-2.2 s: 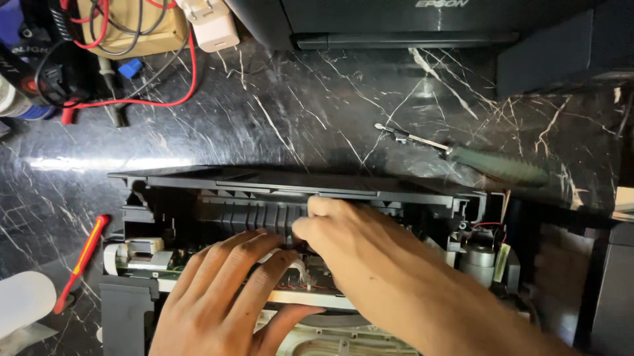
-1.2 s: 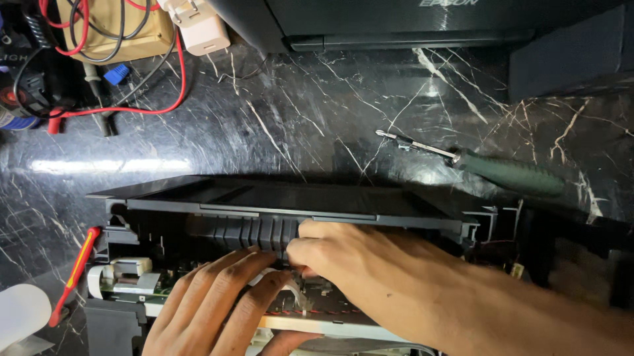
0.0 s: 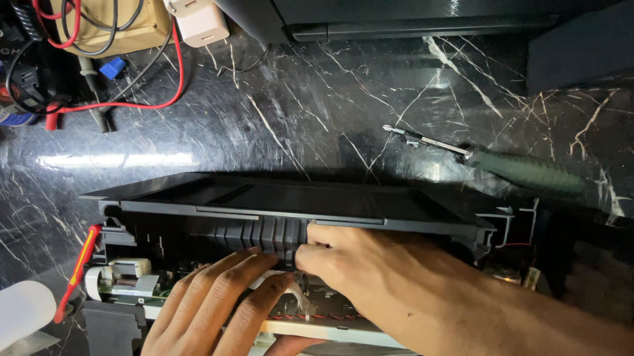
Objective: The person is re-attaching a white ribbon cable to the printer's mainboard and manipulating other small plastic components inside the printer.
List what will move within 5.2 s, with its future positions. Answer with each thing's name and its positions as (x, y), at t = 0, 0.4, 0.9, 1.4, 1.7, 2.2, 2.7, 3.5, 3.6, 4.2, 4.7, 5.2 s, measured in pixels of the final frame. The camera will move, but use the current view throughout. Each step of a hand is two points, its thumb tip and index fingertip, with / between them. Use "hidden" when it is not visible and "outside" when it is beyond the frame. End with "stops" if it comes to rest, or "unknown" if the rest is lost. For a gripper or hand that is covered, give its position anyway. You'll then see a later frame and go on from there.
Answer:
left hand: (317, 334)/(290, 277) (321, 335)/(289, 277) (300, 320)/(303, 272) (297, 308)/(297, 281) (291, 311)/(299, 278) (285, 326)/(269, 250) (272, 327)/(268, 252) (283, 334)/(271, 261) (281, 333)/(272, 260) (282, 334)/(273, 262) (284, 334)/(275, 261) (290, 332)/(275, 262)
right hand: outside/(323, 306) outside/(296, 269) outside/(319, 289) outside/(314, 291) outside/(338, 314) (342, 328)/(369, 305) (339, 284)/(369, 308) (348, 281)/(350, 298) (341, 283)/(359, 303) (357, 299)/(349, 300) (364, 282)/(356, 302) (373, 281)/(350, 297)

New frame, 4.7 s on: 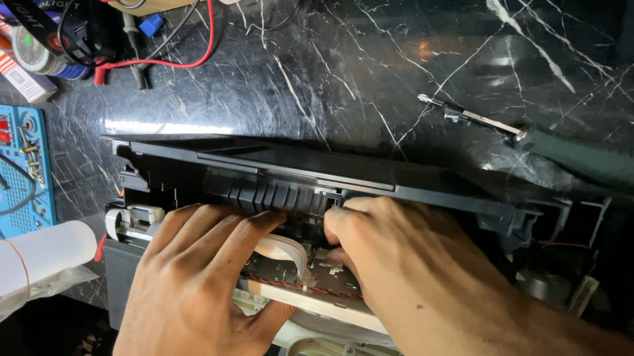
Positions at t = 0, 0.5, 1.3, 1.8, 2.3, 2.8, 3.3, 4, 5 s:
left hand: (280, 300)/(278, 226) (287, 300)/(279, 226) (295, 295)/(280, 228) (295, 295)/(279, 234) (304, 294)/(279, 234) (306, 294)/(280, 230) (305, 292)/(277, 237) (306, 290)/(278, 234) (311, 291)/(275, 239)
right hand: (371, 262)/(359, 281) (382, 263)/(355, 276) (361, 259)/(350, 268) (380, 343)/(365, 285) (443, 264)/(413, 259) (436, 263)/(399, 238) (448, 271)/(419, 257) (445, 261)/(429, 261) (440, 264)/(415, 251)

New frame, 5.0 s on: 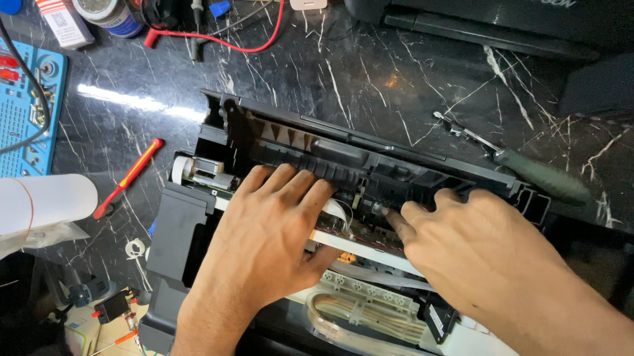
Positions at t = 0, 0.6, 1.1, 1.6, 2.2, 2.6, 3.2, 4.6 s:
left hand: (342, 255)/(322, 207) (339, 257)/(323, 206) (340, 257)/(324, 201) (337, 255)/(323, 201) (336, 257)/(322, 202) (363, 283)/(332, 191) outside/(347, 304) (334, 339)/(341, 305)
right hand: (437, 246)/(416, 236) (418, 243)/(396, 253) (356, 227)/(380, 240) (354, 224)/(365, 235) (355, 226)/(372, 239) (431, 276)/(424, 251) outside/(447, 334) (446, 322)/(443, 305)

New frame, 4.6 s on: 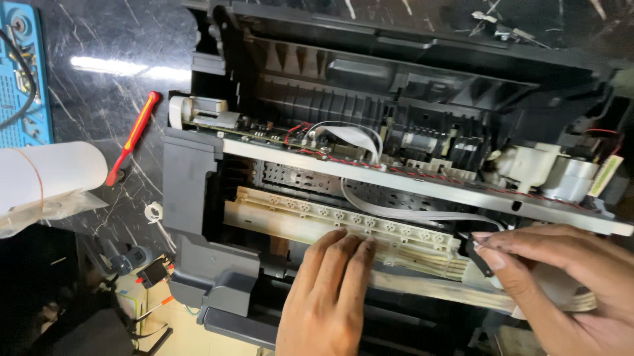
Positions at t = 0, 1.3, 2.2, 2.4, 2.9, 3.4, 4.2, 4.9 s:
left hand: (367, 280)/(370, 246) (575, 285)/(547, 298) (209, 155)/(109, 124) (220, 153)/(131, 127) (228, 155)/(130, 128) (229, 156)/(141, 125) (234, 156)/(158, 124) (240, 155)/(166, 120)
right hand: (490, 255)/(484, 238) (580, 298)/(557, 294) (488, 275)/(563, 291) (481, 272)/(562, 289) (483, 262)/(588, 309) (532, 269)/(579, 295) outside unknown

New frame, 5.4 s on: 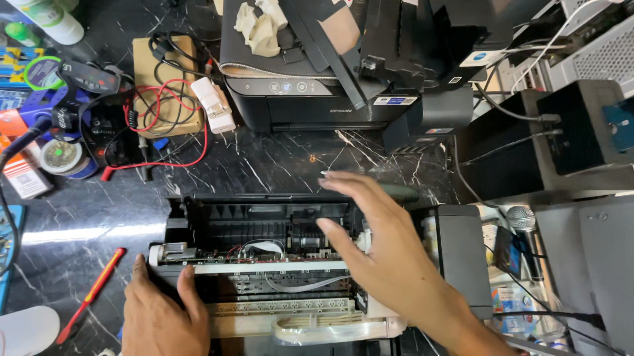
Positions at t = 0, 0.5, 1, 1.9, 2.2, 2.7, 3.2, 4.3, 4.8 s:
white plastic shaft with cam and grey roller: hidden hidden hidden hidden (142, 302) (131, 314) outside (253, 324) (272, 313)
left hand: (189, 276)/(135, 264) (182, 277)/(133, 266) (182, 270)/(134, 261) (102, 349)/(119, 310) outside/(131, 323) (143, 348)/(122, 334) outside (97, 351)/(63, 342) outside/(92, 343)
right hand: (323, 225)/(318, 189) (317, 274)/(309, 244) (295, 293)/(287, 261) (314, 288)/(306, 261) (273, 304)/(268, 280) outside outside (245, 350)/(249, 316) (267, 336)/(277, 315)

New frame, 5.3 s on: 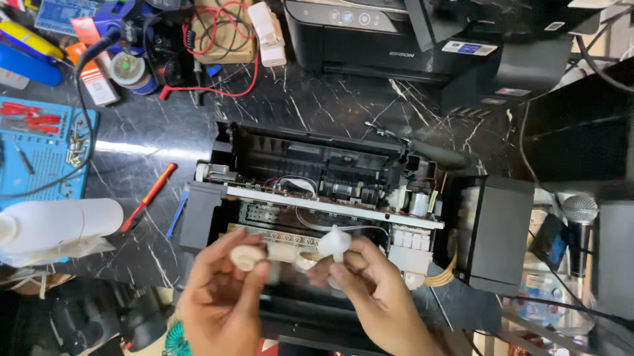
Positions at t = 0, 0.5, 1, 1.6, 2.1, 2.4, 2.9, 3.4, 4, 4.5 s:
white plastic shaft with cam and grey roller: (336, 252) (415, 242) (416, 246) (415, 243) (345, 281) (340, 278) (361, 240) (357, 253) (400, 248) (395, 248)
small white plastic gear: (247, 257) (346, 231) (350, 232) (347, 226) (292, 222) (287, 224) (309, 247) (314, 233) (310, 232) (329, 237)
small white plastic clutch ring: hidden hidden (356, 226) (352, 220) hidden hidden hidden hidden (313, 226) (325, 236)
left hand: (267, 269)/(241, 237) (344, 235)/(356, 200) (341, 221)/(362, 189) (336, 217)/(356, 183) (292, 221)/(293, 184) (293, 226)/(291, 190) (343, 228)/(350, 211) (304, 217)/(325, 195) (296, 216)/(320, 195) (327, 223)/(340, 200)
right hand: (338, 270)/(325, 259) (421, 255)/(409, 261) (424, 255)/(408, 272) (424, 258)/(412, 274) (363, 278)/(341, 273) (358, 280)/(337, 279) (345, 259)/(368, 269) (365, 270)/(364, 262) (345, 260)/(380, 270) (339, 259)/(375, 271)

